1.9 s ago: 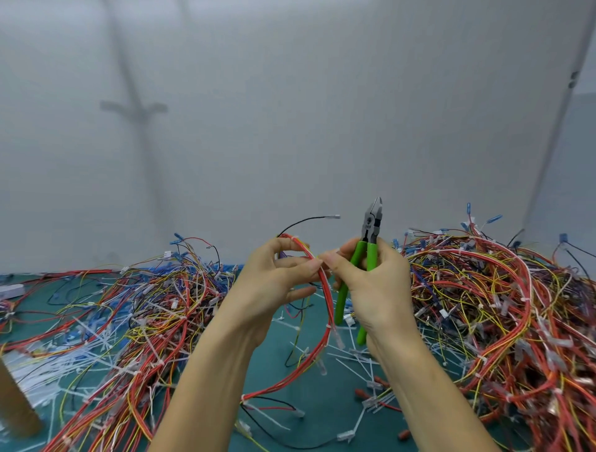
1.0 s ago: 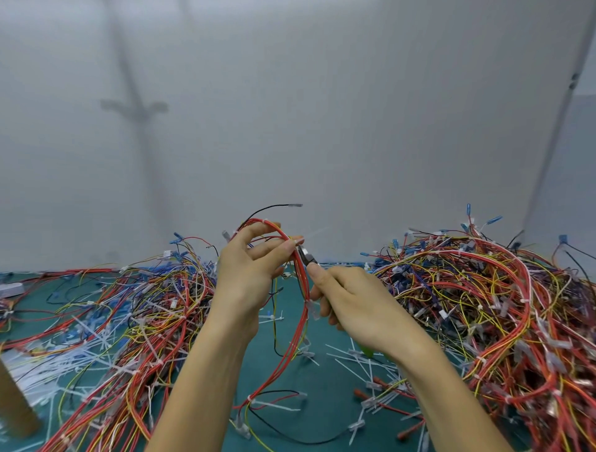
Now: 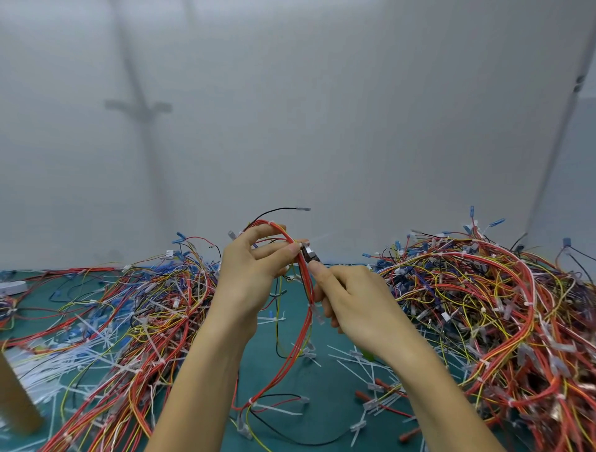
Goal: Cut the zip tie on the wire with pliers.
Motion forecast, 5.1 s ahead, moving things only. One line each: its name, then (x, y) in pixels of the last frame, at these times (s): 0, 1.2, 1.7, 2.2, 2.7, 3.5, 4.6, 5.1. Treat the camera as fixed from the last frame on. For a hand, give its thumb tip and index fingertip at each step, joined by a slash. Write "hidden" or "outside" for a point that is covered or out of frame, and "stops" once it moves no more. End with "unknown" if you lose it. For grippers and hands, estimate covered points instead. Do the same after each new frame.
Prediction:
green-handled cutting pliers: (313, 259) (333, 279) (336, 270) (354, 258) (359, 253) (369, 254) (317, 257) (314, 261)
red multicolored wire harness: (308, 289) (300, 287) (299, 278) (325, 260) (331, 252) (315, 272) (305, 267) (303, 269)
left hand: (299, 243)/(288, 226) (288, 238)/(278, 223) (283, 238)/(276, 213) (269, 236)/(279, 222) (288, 243)/(297, 280) (313, 256)/(311, 257) (304, 242)/(300, 242) (300, 248)/(297, 247)
right hand: (309, 256)/(323, 300) (321, 243)/(315, 288) (301, 272)/(303, 277) (323, 259)/(323, 261) (326, 250)/(328, 251) (340, 249)/(342, 255) (321, 251)/(320, 303) (316, 253)/(324, 307)

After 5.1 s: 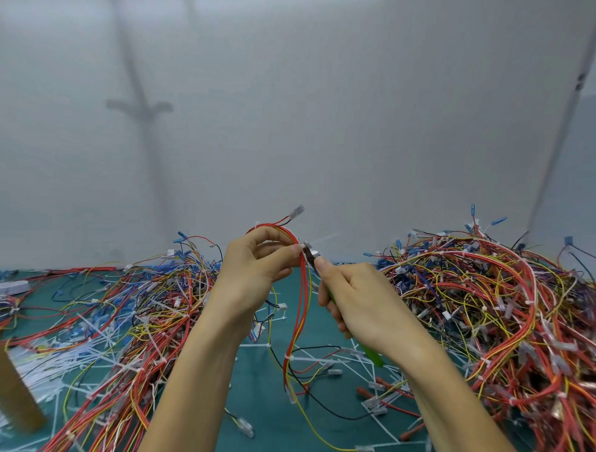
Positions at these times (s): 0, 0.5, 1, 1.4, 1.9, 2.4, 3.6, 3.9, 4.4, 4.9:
green-handled cutting pliers: (315, 260) (315, 260) (348, 263) (373, 249) (381, 247) (385, 245) (370, 257) (366, 259) (366, 262) (349, 267)
red multicolored wire harness: (304, 267) (303, 267) (327, 261) (347, 236) (355, 230) (358, 229) (344, 242) (337, 245) (341, 285) (296, 271)
left hand: (301, 247)/(297, 246) (300, 245)/(294, 245) (305, 243)/(310, 244) (277, 310)/(286, 333) (327, 347)/(325, 347) (328, 325)/(343, 314) (298, 258)/(302, 266) (319, 244)/(326, 253) (322, 250)/(326, 250) (303, 239)/(311, 235)
right hand: (316, 252)/(324, 306) (316, 252)/(323, 307) (314, 260)/(319, 269) (337, 241)/(343, 247) (347, 234)/(353, 240) (349, 234)/(355, 239) (335, 247)/(340, 254) (340, 243)/(338, 264) (328, 258)/(341, 265) (323, 249)/(340, 285)

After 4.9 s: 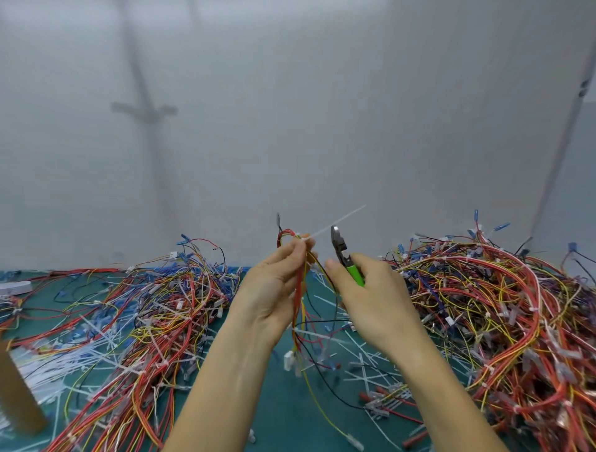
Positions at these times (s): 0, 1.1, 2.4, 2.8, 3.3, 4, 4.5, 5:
green-handled cutting pliers: (353, 272) (325, 254) (320, 255) (320, 256) (358, 268) (364, 264) (347, 273) (369, 261)
red multicolored wire harness: (300, 275) (297, 274) (293, 274) (295, 272) (300, 277) (301, 273) (318, 263) (330, 265)
left hand: (307, 244)/(315, 240) (311, 241)/(315, 236) (308, 246)/(314, 242) (308, 245)/(315, 241) (306, 256)/(309, 238) (245, 221)/(306, 234) (318, 260)/(314, 239) (331, 292)/(337, 285)
right hand: (327, 253)/(343, 290) (332, 248)/(325, 298) (326, 252)/(334, 300) (326, 251)/(336, 301) (325, 254)/(325, 279) (342, 246)/(333, 269) (312, 272)/(318, 278) (336, 253)/(342, 263)

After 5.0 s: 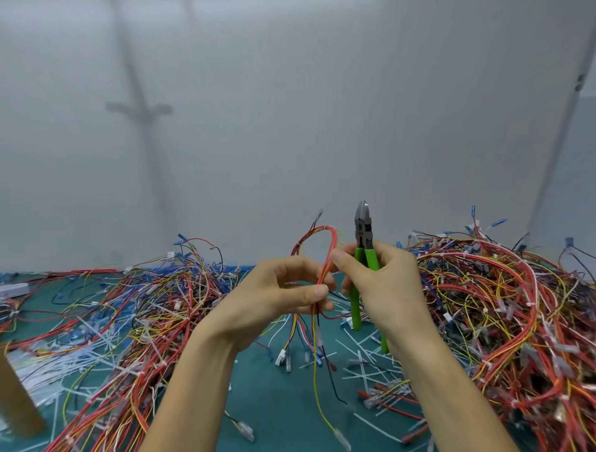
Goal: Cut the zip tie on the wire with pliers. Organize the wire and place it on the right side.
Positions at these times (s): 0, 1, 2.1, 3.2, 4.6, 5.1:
green-handled cutting pliers: (366, 258) (309, 260) (313, 258) (343, 282) (405, 357) (369, 363)
red multicolored wire harness: (327, 263) (288, 238) (288, 236) (276, 260) (283, 268) (309, 296)
left hand: (328, 289)/(333, 283) (295, 241)/(300, 235) (295, 240)/(301, 232) (271, 238)/(279, 231) (284, 301)/(303, 272) (294, 339)/(319, 316)
right hand: (333, 251)/(338, 261) (313, 258)/(326, 302) (314, 254)/(335, 303) (315, 280)/(315, 290) (332, 324)/(350, 320) (362, 307)/(353, 316)

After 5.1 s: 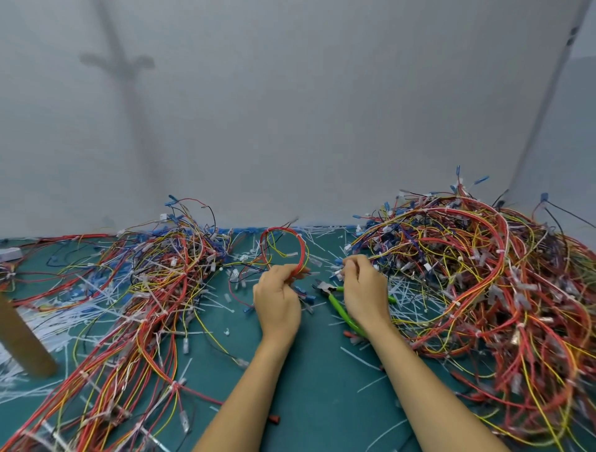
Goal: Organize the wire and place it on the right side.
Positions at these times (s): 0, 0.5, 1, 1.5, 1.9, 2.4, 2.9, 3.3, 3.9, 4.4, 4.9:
red multicolored wire harness: (300, 250) (326, 253) (311, 247) (302, 218) (327, 198) (342, 202) (353, 205) (352, 209) (361, 207) (365, 201) (368, 187)
left hand: (286, 288)/(309, 268) (299, 300)/(326, 293) (274, 230)/(295, 238) (304, 216)/(306, 205) (333, 217)/(335, 200) (330, 222)/(338, 199) (321, 240)/(331, 226) (282, 208)/(303, 200) (291, 230)/(296, 221) (296, 222)/(303, 207) (354, 250)/(352, 253)
right hand: (350, 260)/(341, 268) (338, 234)/(323, 259) (316, 255)/(308, 247) (326, 243)/(322, 250) (357, 188)/(348, 188) (369, 169)/(353, 186) (353, 189)/(347, 183) (354, 190)/(340, 188) (368, 180)/(358, 171) (372, 170)/(366, 164) (400, 146)/(394, 141)

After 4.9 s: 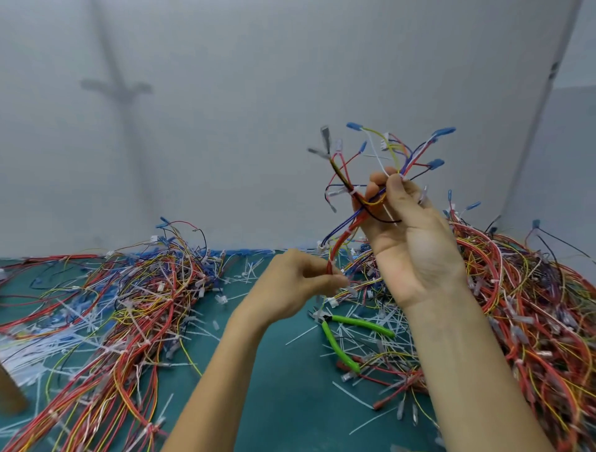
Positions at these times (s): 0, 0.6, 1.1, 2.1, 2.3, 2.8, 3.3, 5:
red multicolored wire harness: (359, 216) (319, 181) (340, 201) (311, 152) (310, 153) (307, 155) (358, 247) (400, 211)
left hand: (345, 280)/(343, 282) (262, 190)/(272, 207) (299, 283)/(300, 285) (266, 199)/(280, 197) (262, 196)/(276, 193) (255, 192)/(269, 190) (294, 306)/(294, 309) (360, 243)/(331, 222)
right hand: (388, 178)/(383, 172) (391, 183)/(387, 184) (411, 178)/(412, 187) (394, 185)/(385, 184) (393, 185)/(384, 186) (392, 188)/(379, 185) (385, 199)/(365, 189) (440, 232)/(433, 236)

